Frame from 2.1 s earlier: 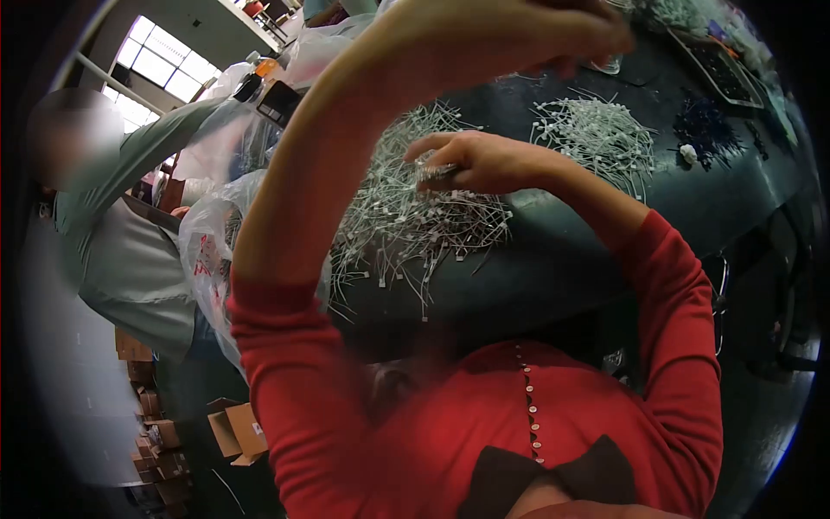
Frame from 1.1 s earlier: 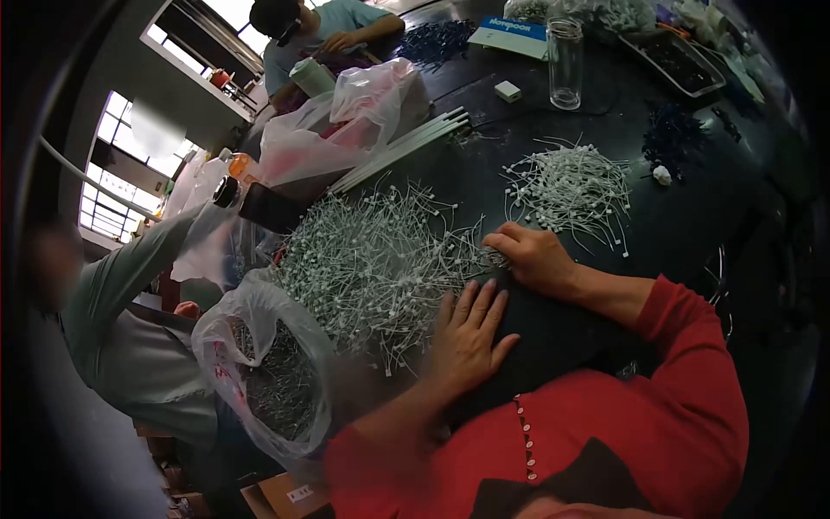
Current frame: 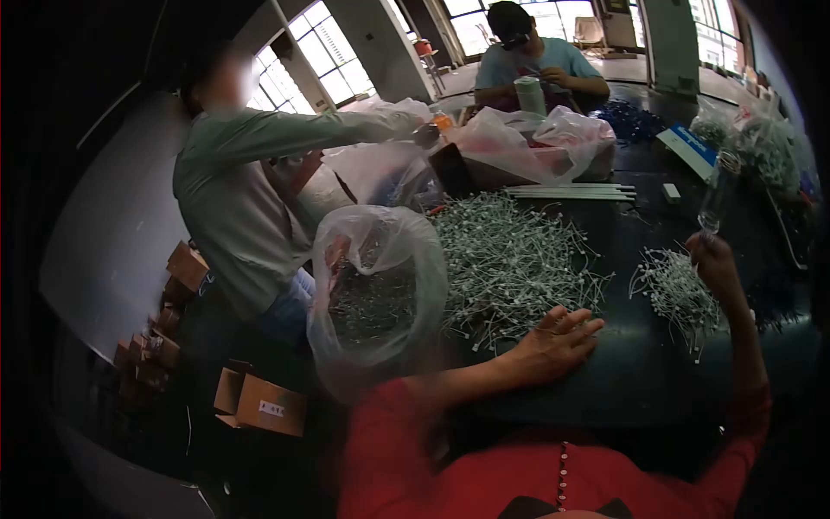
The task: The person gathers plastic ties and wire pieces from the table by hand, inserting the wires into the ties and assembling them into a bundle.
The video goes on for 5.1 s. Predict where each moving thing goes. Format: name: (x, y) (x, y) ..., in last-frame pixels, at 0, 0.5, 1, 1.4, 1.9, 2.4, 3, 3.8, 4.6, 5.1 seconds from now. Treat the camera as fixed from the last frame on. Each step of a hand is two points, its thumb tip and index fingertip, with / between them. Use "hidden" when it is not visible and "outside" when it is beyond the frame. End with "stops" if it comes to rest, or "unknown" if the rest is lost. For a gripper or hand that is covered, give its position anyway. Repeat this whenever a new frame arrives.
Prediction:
bundle of metal wire pins: (707, 239) (583, 308) (563, 295) (544, 287) (745, 221) (692, 245) (695, 261) (683, 262) (668, 285) (651, 299)
large pile of pale plastic ties: (508, 263) (508, 260) (502, 259) (501, 247) (512, 253) (508, 262) stops
small pile of white plastic ties: (678, 288) (678, 288) (678, 288) (678, 288) (678, 288) (678, 288) (674, 287) (652, 299) (674, 284) (674, 284)
left hand: (581, 359)/(594, 340) (556, 348)/(565, 326) (537, 334)/(543, 316) (520, 329)/(529, 312) (529, 340)/(543, 326) (552, 338)/(566, 326) (669, 322)/(659, 286) (620, 302)/(625, 293) (617, 277)/(615, 276) (624, 297)/(625, 292)
right hand: (697, 240)/(691, 249) (586, 316)/(585, 307) (566, 301)/(564, 296) (550, 298)/(549, 294) (736, 219)/(732, 229) (680, 248)/(677, 248) (700, 269)/(700, 263) (682, 267)/(684, 252) (650, 288)/(649, 293) (639, 303)/(639, 304)

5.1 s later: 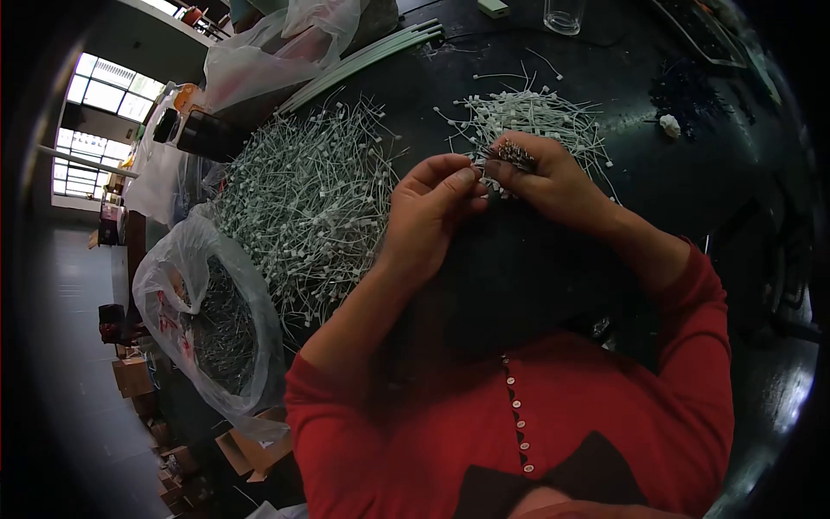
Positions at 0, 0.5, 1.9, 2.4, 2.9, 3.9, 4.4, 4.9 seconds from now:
bundle of metal wire pins: (511, 156) (510, 162) (508, 161) (504, 164) (510, 159) (533, 122) (527, 141) (529, 156)
white plastic tie: (476, 166) (481, 182) (478, 179) (483, 180) (485, 181) hidden hidden hidden
left hand: (463, 172)/(464, 161) (476, 181)/(478, 176) (468, 180)/(473, 169) (470, 181)/(475, 174) (473, 181)/(478, 172) (485, 200)/(478, 185) (473, 177)/(472, 172) (458, 168)/(459, 155)
right hand: (491, 170)/(495, 169) (489, 173)/(499, 182) (495, 175)/(501, 170) (498, 179)/(504, 176) (498, 177)/(506, 176) (510, 132)/(520, 146) (506, 152)/(507, 154) (499, 170)/(495, 161)

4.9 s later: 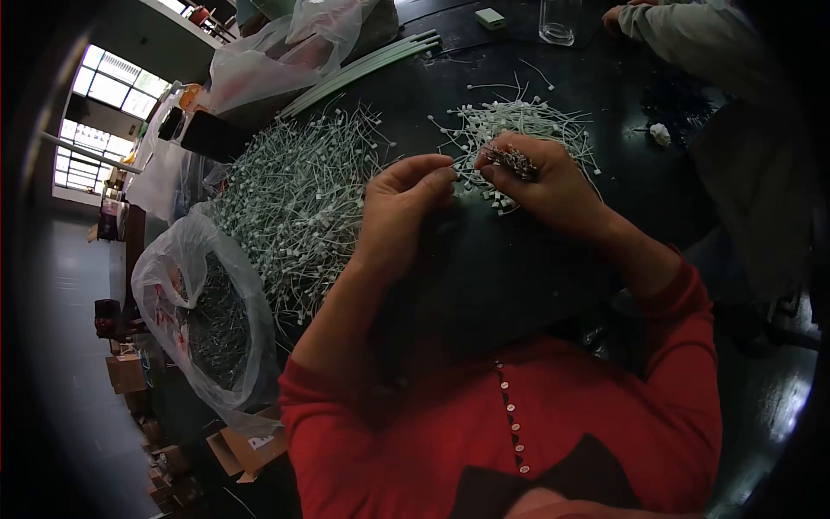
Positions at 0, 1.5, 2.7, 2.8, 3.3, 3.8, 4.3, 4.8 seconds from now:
bundle of metal wire pins: (514, 162) (497, 177) (494, 180) (500, 176) (525, 141) (517, 143) (505, 156) (515, 149)
white plastic tie: (458, 165) (461, 181) (465, 185) (468, 185) (441, 179) hidden hidden hidden
left hand: (447, 173)/(449, 161) (450, 179)/(457, 167) (453, 184)/(460, 174) (456, 184)/(463, 174) (419, 186)/(426, 177) (471, 184)/(462, 175) (462, 176)/(456, 173) (450, 162)/(450, 159)
right hand: (484, 175)/(482, 166) (483, 182)/(476, 165) (488, 185)/(474, 172) (481, 188)/(476, 178) (491, 152)/(492, 162) (492, 158)/(493, 162) (487, 165)/(484, 162) (498, 164)/(494, 161)

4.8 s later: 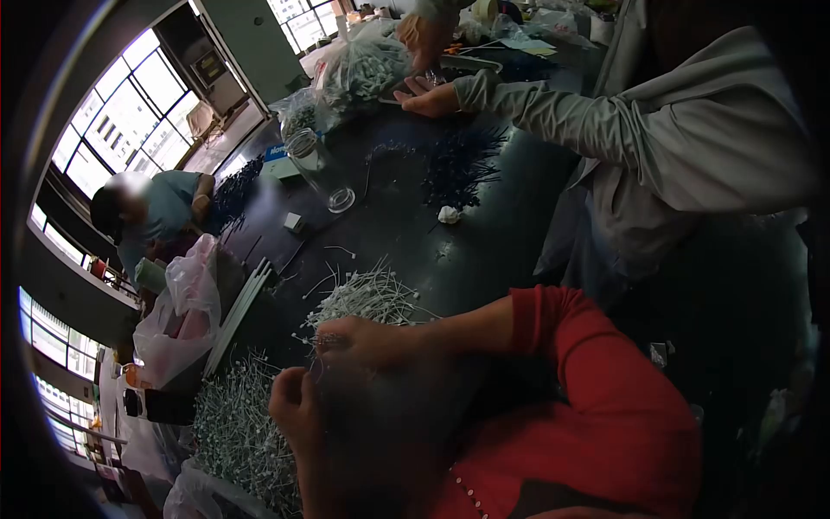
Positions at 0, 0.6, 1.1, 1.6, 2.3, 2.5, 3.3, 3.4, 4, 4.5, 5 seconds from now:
bundle of metal wire pins: (333, 343) (334, 348) (339, 346) (336, 347) (342, 362) (340, 354) (330, 322) (329, 323) (340, 357) (346, 358) (345, 366)
left hand: (307, 373)/(307, 371) (320, 369)/(323, 362) (318, 369)/(318, 361) (317, 372)/(320, 361) (321, 372)/(325, 364) (324, 372)/(327, 364) (282, 403)/(279, 398) (306, 386)/(299, 378) (310, 382)/(313, 374) (318, 383)/(322, 373) (318, 383)/(324, 373)
right hand: (327, 361)/(328, 357) (328, 361)/(329, 359) (333, 360)/(332, 351) (331, 363)/(335, 355) (343, 363)/(330, 360) (338, 365)/(335, 362) (319, 340)/(324, 340) (318, 343)/(327, 345) (332, 373)/(333, 367) (340, 374)/(333, 368) (343, 374)/(334, 370)

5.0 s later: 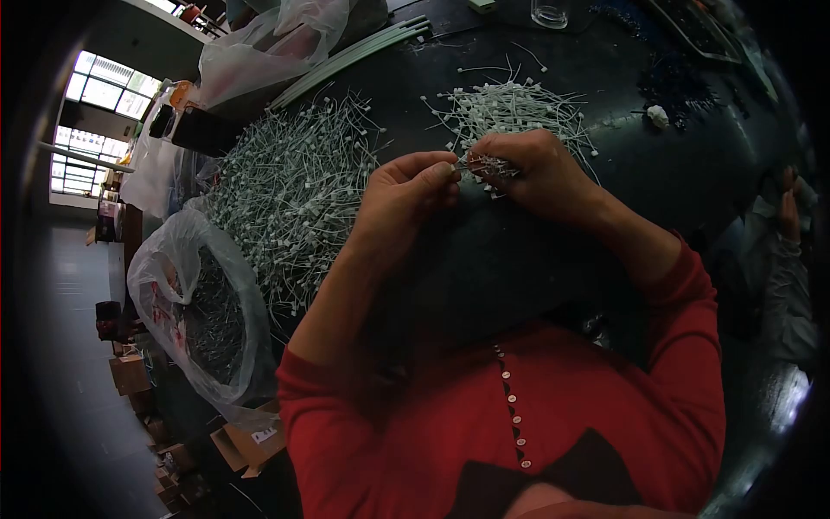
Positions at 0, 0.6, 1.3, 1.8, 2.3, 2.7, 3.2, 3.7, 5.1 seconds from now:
bundle of metal wire pins: (490, 166) (500, 157) (510, 126) (502, 151) (495, 158) (493, 165) (505, 155) (528, 106) (509, 136)
left hand: (444, 164)/(454, 158) (443, 169)/(450, 164) (449, 154)/(443, 142) (449, 158)/(455, 150) (448, 162)/(456, 155) (453, 166)/(459, 160) (456, 163)/(466, 157) (367, 173)/(375, 169) (421, 126)/(418, 116)
right hand: (479, 173)/(472, 162) (476, 164)/(475, 163) (487, 138)/(489, 145) (480, 166)/(478, 155) (481, 170)/(475, 154) (481, 172)/(476, 156) (478, 165)/(482, 160) (496, 117)/(493, 122) (482, 152)/(484, 147)

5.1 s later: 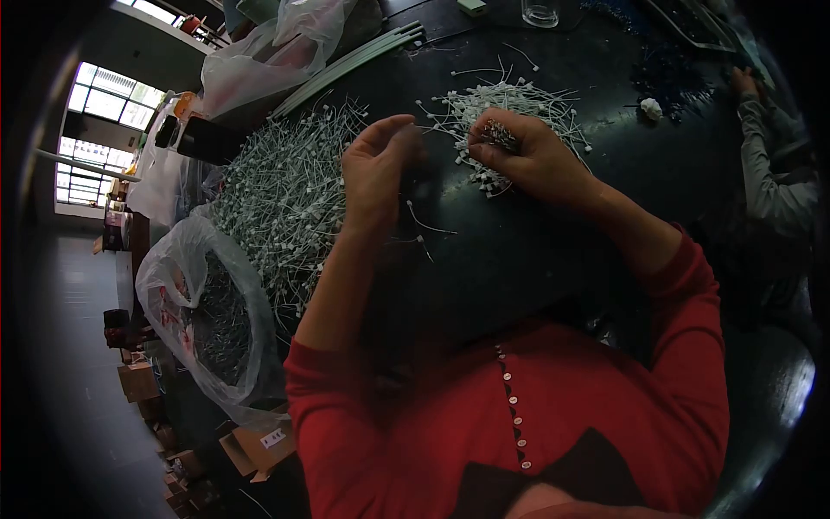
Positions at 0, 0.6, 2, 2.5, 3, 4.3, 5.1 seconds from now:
bundle of metal wire pins: (499, 135) (503, 146) (503, 143) (519, 104) (504, 127) (501, 145) (503, 150)
white plastic tie: hidden (448, 155) (464, 164) hidden hidden hidden hidden
left hand: (414, 129)/(412, 120) (436, 156)/(435, 144) (454, 164)/(461, 157) (384, 175)/(386, 172) (466, 178)/(466, 167) (452, 172)/(452, 163) (445, 166)/(450, 157)
right hand: (473, 151)/(475, 147) (472, 161)/(471, 150) (473, 161)/(476, 164) (486, 114)/(482, 119) (481, 138)/(485, 144) (470, 159)/(470, 159) (473, 164)/(470, 155)

